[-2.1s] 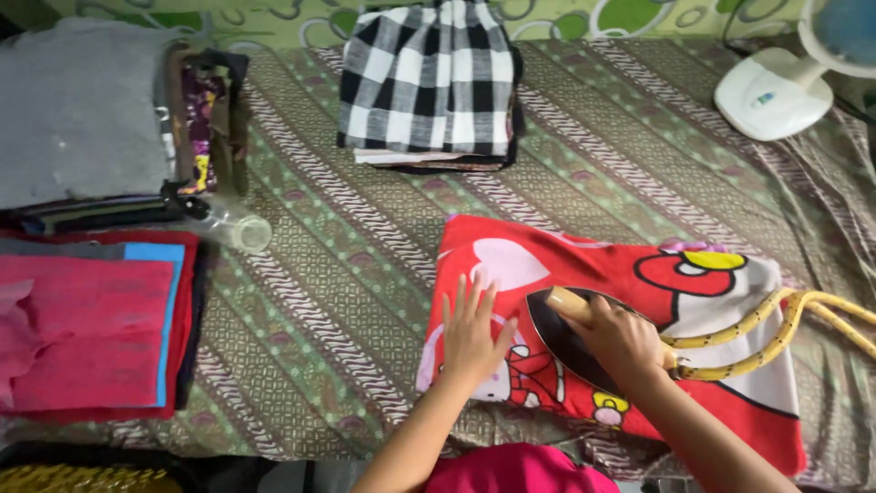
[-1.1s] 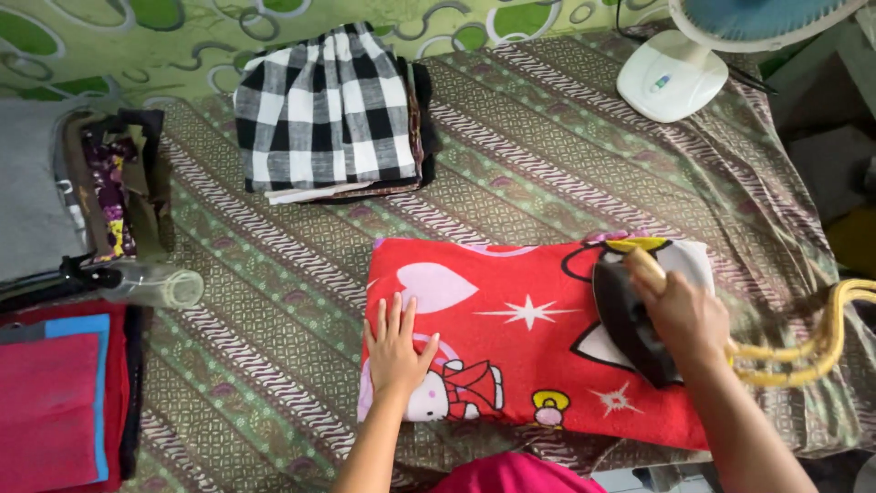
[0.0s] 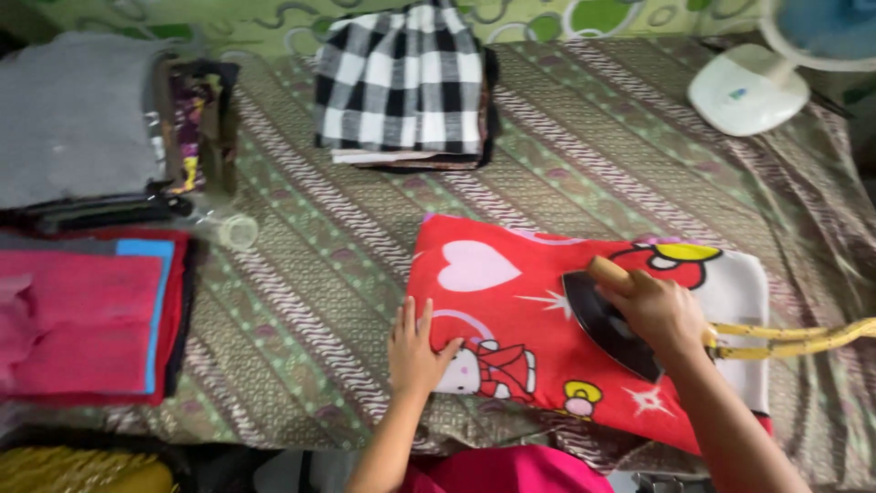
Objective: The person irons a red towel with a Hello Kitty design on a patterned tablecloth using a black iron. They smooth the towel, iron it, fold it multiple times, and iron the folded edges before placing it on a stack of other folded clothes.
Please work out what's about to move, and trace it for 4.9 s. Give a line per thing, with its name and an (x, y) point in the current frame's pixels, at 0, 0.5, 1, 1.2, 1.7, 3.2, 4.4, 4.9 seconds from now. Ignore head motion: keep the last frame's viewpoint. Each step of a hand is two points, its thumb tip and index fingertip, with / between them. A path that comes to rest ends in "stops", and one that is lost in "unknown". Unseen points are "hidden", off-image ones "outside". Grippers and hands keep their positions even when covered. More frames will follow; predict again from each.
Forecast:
red Hello Kitty towel: (586, 326) (581, 332) (582, 335) (580, 328) (574, 331) (588, 335) (614, 337) (548, 296)
black iron with wooden handle: (623, 318) (463, 259) (500, 313) (572, 372) (702, 385) (842, 338) (857, 342) (857, 342)
left hand: (462, 342)/(430, 302) (450, 356)/(417, 315) (432, 350)/(418, 318) (433, 351)/(416, 317) (431, 354)/(416, 318) (432, 356)/(417, 323) (376, 326)/(364, 302) (392, 262)/(361, 250)
right hand: (605, 300)/(630, 291) (428, 227)/(461, 225) (475, 301)/(498, 282) (554, 371)/(576, 361) (712, 353)/(751, 377) (836, 308)/outside unknown

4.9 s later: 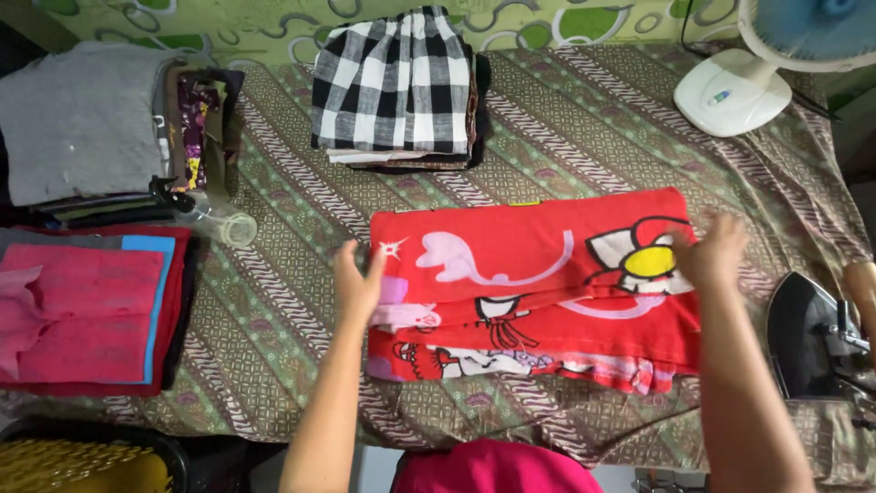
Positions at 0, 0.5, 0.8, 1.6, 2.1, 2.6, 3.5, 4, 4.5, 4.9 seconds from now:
left hand: (383, 252)/(354, 241) (408, 336)/(392, 301) (417, 319)/(414, 292) (403, 320)/(405, 304) (407, 296)/(385, 312) (388, 300)/(387, 298) (384, 301)/(364, 300) (395, 319)/(389, 285) (386, 306)/(390, 309) (398, 301)/(373, 286)
right hand: (670, 231)/(709, 215) (672, 308)/(700, 275) (678, 290)/(679, 259) (685, 291)/(688, 282) (681, 281)/(693, 290) (726, 290)/(751, 285) (715, 313)/(741, 325) (684, 301)/(681, 277) (727, 267)/(727, 249) (742, 267)/(731, 272)

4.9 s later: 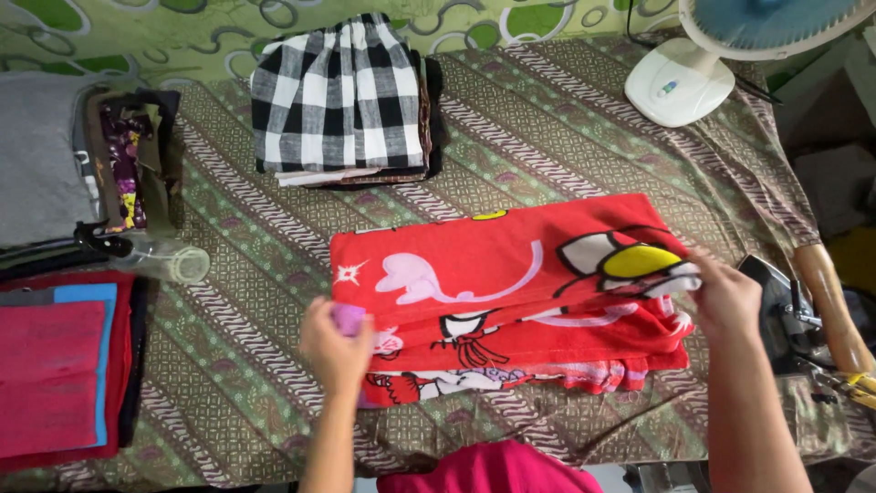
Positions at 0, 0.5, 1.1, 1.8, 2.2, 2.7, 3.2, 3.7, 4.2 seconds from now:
red Hello Kitty towel: (506, 297) (513, 302) (511, 308) (509, 313) (507, 308) (508, 310) (506, 311) (522, 231) (521, 310)
left hand: (367, 318)/(338, 306) (452, 317)/(469, 280) (350, 355)/(360, 332) (347, 356)/(337, 368) (337, 239)/(340, 269) (332, 265)/(345, 266) (347, 263)/(352, 269) (292, 292)/(282, 240) (283, 302)/(266, 238)
right hand: (706, 254)/(696, 259) (737, 237)/(751, 230) (688, 334)/(709, 327) (689, 322)/(723, 304) (637, 209)/(656, 233) (659, 217)/(657, 232) (644, 231)/(641, 240) (772, 237)/(761, 241) (786, 237)/(765, 217)

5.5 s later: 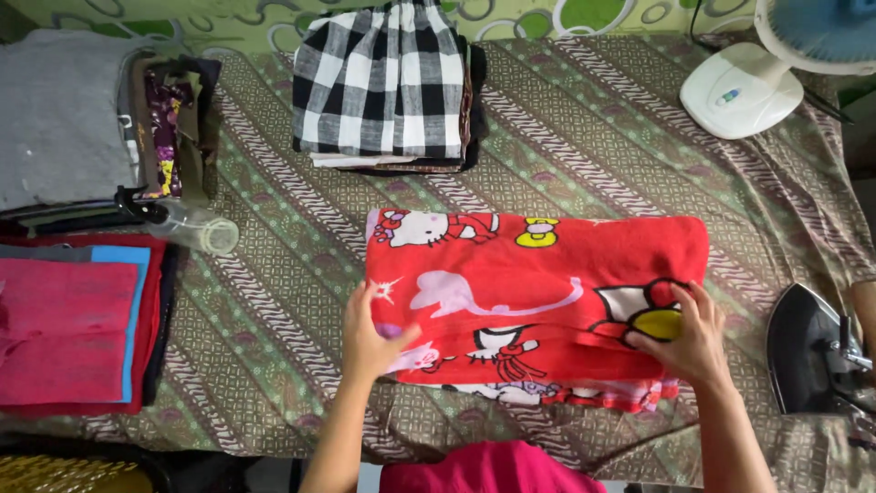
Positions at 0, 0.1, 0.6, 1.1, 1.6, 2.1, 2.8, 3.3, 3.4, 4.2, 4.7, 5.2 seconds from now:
left hand: (418, 335)/(380, 286) (430, 354)/(400, 301) (341, 364)/(353, 358) (362, 325)/(352, 330) (381, 331)/(351, 319) (544, 255)/(521, 216) (481, 290)/(447, 251) (477, 363)/(472, 327) (461, 384)/(468, 350) (432, 256)/(400, 227) (509, 334)/(491, 290) (349, 330)/(314, 317)
right hand: (634, 339)/(668, 286) (638, 359)/(659, 305) (748, 384)/(737, 370) (711, 358)/(723, 358) (682, 343)/(728, 342) (563, 248)/(591, 230) (553, 290)/(576, 250) (536, 360)/(543, 323) (540, 388)/(533, 354) (633, 266)/(667, 237) (526, 342)/(545, 297) (776, 299)/(838, 286)

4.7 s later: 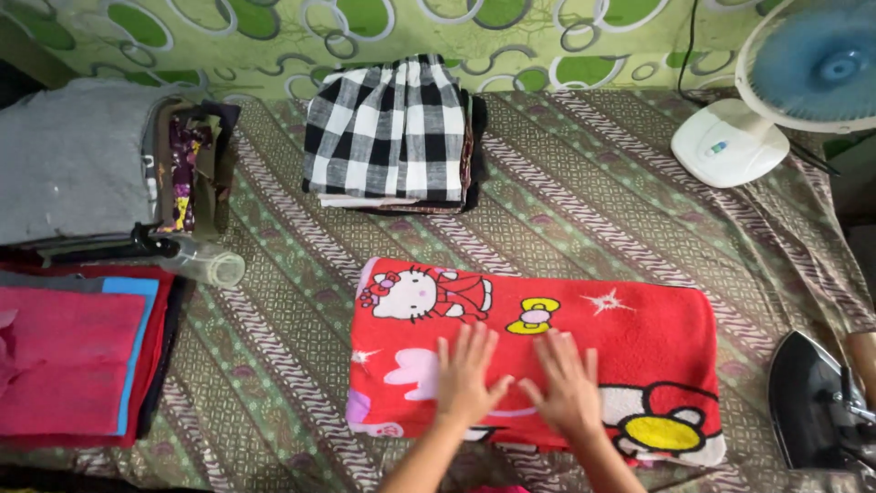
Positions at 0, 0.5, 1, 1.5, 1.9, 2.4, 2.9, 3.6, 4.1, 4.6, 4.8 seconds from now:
black iron with wooden handle: (821, 401) (821, 401) (828, 399) (759, 402) (611, 361) (496, 313) (417, 290) (395, 320) (463, 399) (562, 383) (563, 339)
left hand: (506, 374)/(488, 329) (347, 364)/(314, 350) (440, 369)/(417, 342) (444, 368)/(420, 342) (431, 372)/(395, 339) (413, 377)/(380, 345) (379, 378)/(360, 371) (366, 410)/(369, 405) (334, 391)/(342, 380) (436, 344)/(423, 312) (438, 345)/(423, 311)
right hand: (523, 383)/(542, 338) (772, 349)/(833, 339) (836, 361)/outside (771, 382)/(804, 381) (592, 346)/(623, 339) (460, 294)/(492, 279) (377, 267)/(411, 256) (340, 333)/(377, 309) (422, 428)/(455, 401) (542, 364)/(585, 366) (544, 310)/(580, 310)

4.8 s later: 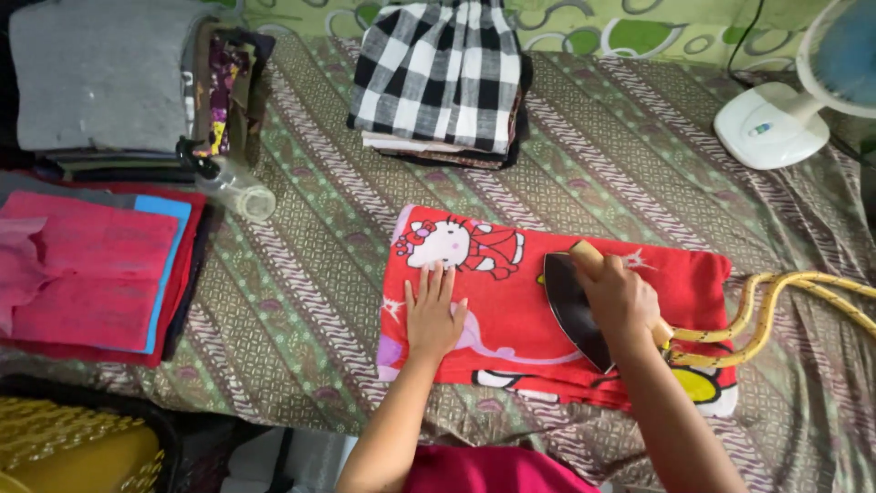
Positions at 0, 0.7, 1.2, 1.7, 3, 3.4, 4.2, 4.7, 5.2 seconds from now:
black iron with wooden handle: (591, 308) (660, 364) (746, 365) (710, 290) (647, 363) (541, 354) (573, 405) (560, 338) (488, 273)
left hand: (466, 304)/(453, 270) (467, 307)/(452, 272) (570, 316)/(558, 273) (584, 322)/(578, 276) (496, 332)/(482, 286) (412, 349)/(386, 315) (393, 364)/(390, 337) (444, 324)/(420, 287) (445, 332)/(421, 290)
right hand: (575, 278)/(611, 281) (652, 337)/(684, 351) (755, 328)/(784, 367) (722, 241)/(751, 269) (627, 375)/(643, 357) (514, 370)/(527, 351) (559, 400)/(575, 394) (556, 312)/(584, 315) (469, 238)/(492, 236)

